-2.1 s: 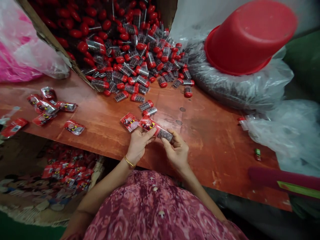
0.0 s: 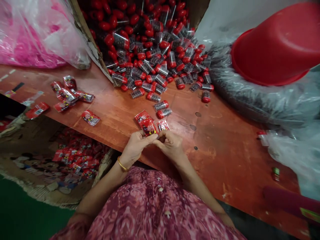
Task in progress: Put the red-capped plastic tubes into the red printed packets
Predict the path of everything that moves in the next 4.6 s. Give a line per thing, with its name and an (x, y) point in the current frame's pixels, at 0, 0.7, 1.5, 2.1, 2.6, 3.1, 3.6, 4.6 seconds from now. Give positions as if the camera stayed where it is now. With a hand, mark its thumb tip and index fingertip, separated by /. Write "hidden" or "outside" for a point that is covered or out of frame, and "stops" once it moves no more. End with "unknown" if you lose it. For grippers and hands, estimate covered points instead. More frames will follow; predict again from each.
red-capped plastic tube: (150, 131) (107, 114) stops
red printed packet: (149, 129) (107, 113) stops
red-capped plastic tube: (164, 113) (167, 116) (169, 130) (186, 131) (184, 130) (182, 144) (178, 142) (174, 138)
red printed packet: (142, 119) (142, 119) (145, 120) (158, 123) (164, 128) (166, 130) (165, 131) (161, 129)
left hand: (158, 135)/(158, 135) (113, 115)/(105, 114) (145, 117)/(145, 118) (161, 128)/(159, 132) (163, 126)/(157, 130) (168, 126)/(162, 129) (172, 131)/(168, 131) (175, 137)/(173, 131)
right hand: (151, 139)/(155, 139) (166, 115)/(165, 112) (167, 129)/(166, 126) (166, 126)/(165, 137) (180, 130)/(179, 125) (185, 146)/(183, 142) (181, 144)/(179, 140) (175, 140)/(174, 135)

